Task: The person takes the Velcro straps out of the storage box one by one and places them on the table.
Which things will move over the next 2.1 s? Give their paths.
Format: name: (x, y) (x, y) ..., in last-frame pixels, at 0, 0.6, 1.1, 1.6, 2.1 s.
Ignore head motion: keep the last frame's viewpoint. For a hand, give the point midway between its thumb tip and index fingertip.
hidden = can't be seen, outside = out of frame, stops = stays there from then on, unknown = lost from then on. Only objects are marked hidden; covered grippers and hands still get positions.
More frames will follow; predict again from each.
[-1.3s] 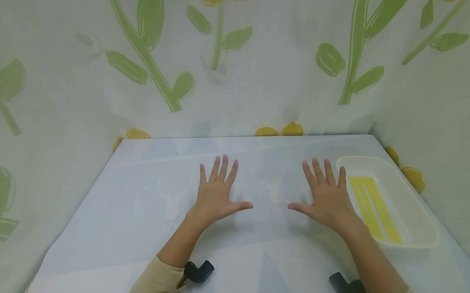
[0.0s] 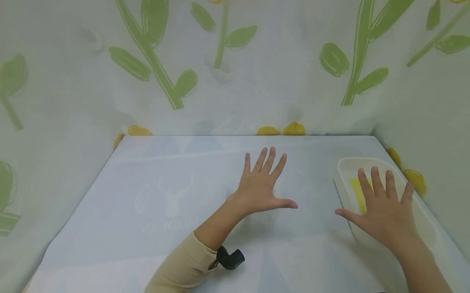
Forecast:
left hand: (290, 180) (317, 187) (345, 199) (354, 201) (365, 208)
right hand: (350, 192) (381, 202) (402, 210) (420, 220) (418, 221)

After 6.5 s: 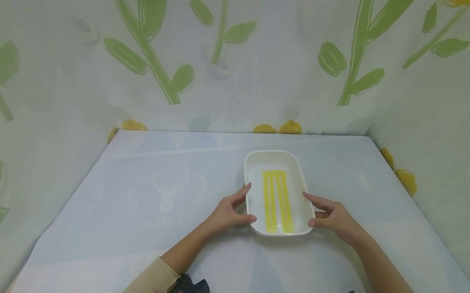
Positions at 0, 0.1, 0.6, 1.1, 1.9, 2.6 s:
white plastic storage box: (278, 193) (276, 193) (269, 194) stops
left hand: (252, 201) (248, 201) (241, 203) (235, 188) (265, 154) (275, 172)
right hand: (304, 209) (300, 209) (294, 207) stops

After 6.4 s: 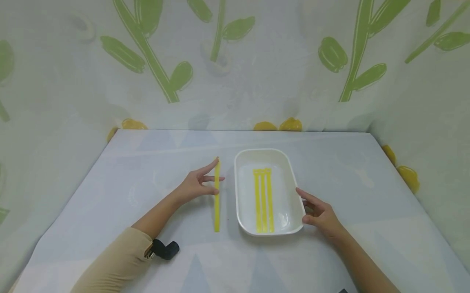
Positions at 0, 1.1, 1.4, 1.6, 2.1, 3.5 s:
left hand: (217, 176) (213, 182) (214, 181) (214, 178) (225, 159) (270, 176)

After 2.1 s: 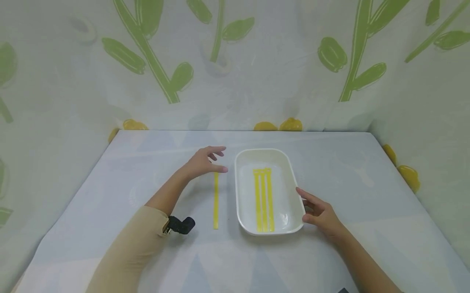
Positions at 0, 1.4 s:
left hand: (226, 159) (270, 175)

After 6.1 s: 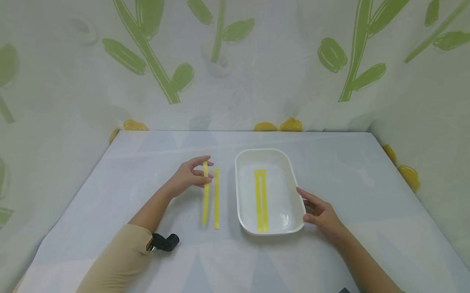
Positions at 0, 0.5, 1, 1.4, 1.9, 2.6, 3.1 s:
left hand: (210, 168) (208, 176) (204, 180) (203, 182) (204, 179) (226, 168) (253, 161)

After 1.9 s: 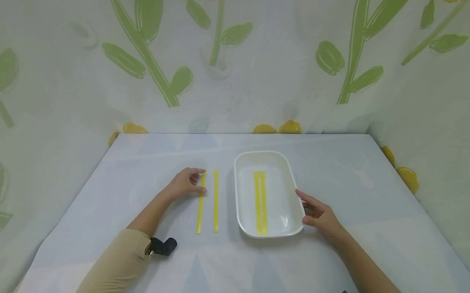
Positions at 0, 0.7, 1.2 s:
left hand: (204, 181) (225, 170) (252, 163)

